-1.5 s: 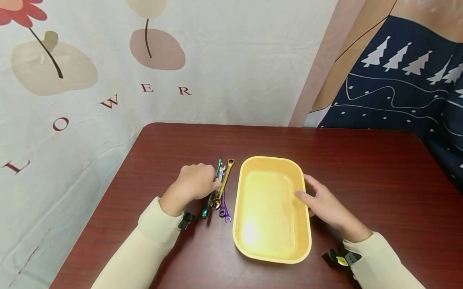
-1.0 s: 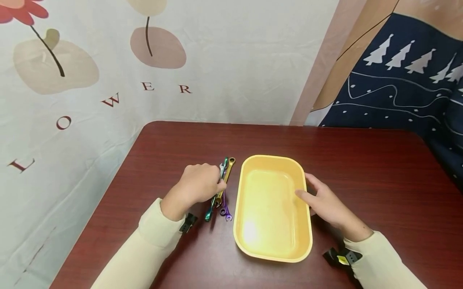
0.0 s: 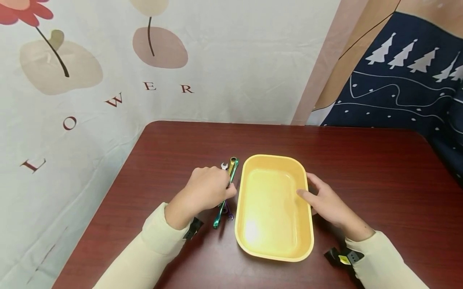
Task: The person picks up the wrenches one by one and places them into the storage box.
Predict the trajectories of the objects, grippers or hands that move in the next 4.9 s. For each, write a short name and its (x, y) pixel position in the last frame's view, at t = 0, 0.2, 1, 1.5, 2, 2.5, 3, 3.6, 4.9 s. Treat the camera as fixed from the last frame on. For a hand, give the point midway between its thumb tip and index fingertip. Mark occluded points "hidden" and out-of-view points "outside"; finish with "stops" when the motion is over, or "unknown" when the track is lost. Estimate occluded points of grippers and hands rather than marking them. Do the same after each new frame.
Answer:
green wrench: (226, 193) (231, 194) (239, 196) (242, 194) (249, 195) (251, 196) (255, 200) (254, 196) (259, 212)
left hand: (217, 190) (220, 191) (226, 194) (230, 193) (236, 194) (240, 195) (245, 198) (243, 196) (249, 210)

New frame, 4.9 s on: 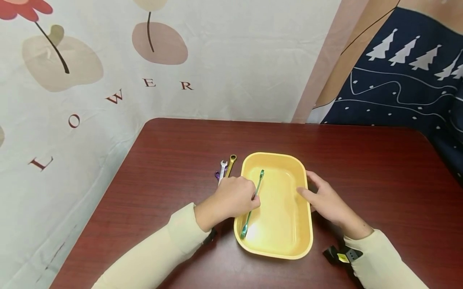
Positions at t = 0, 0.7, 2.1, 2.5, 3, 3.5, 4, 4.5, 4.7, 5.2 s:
left hand: (244, 201) (240, 196) (242, 197) (242, 197) (241, 196) (244, 190) (244, 183) (244, 180) (244, 178) (242, 176)

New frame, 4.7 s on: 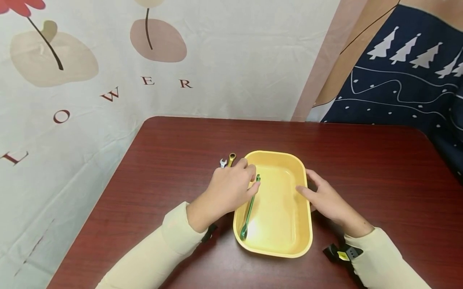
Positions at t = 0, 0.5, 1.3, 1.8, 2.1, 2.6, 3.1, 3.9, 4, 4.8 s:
left hand: (247, 182) (246, 180) (241, 176) (235, 172) (232, 170) (228, 168) (224, 167) (221, 172) (220, 173) (219, 176)

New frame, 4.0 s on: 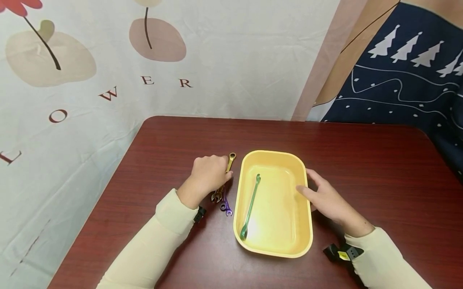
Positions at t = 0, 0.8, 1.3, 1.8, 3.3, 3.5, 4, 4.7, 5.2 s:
left hand: (220, 173) (219, 176) (218, 180) stops

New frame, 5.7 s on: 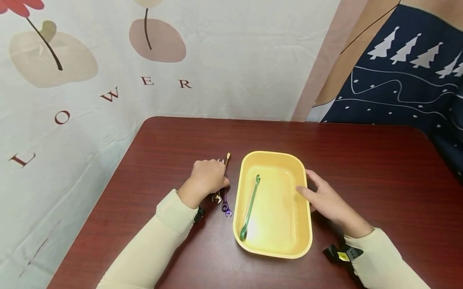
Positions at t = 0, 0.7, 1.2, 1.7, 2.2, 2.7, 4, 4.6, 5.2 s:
gold wrench: (224, 177) (224, 177) (226, 177) (227, 175) (229, 173) (231, 170) (238, 175) (242, 178) (247, 185)
left hand: (215, 181) (215, 180) (216, 179) (217, 178) (218, 177) (219, 176) (222, 180) (226, 183) (233, 191)

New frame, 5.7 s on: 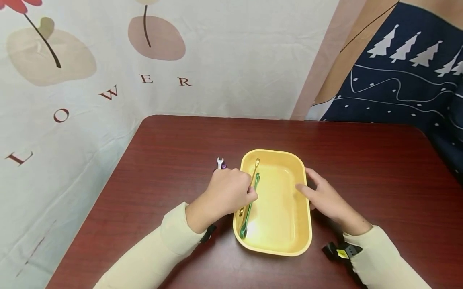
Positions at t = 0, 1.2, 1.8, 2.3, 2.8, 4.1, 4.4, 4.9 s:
gold wrench: (250, 187) (253, 195) (252, 197) (253, 197) (257, 198) stops
left hand: (236, 193) (240, 199) (240, 201) (242, 200) (246, 202) stops

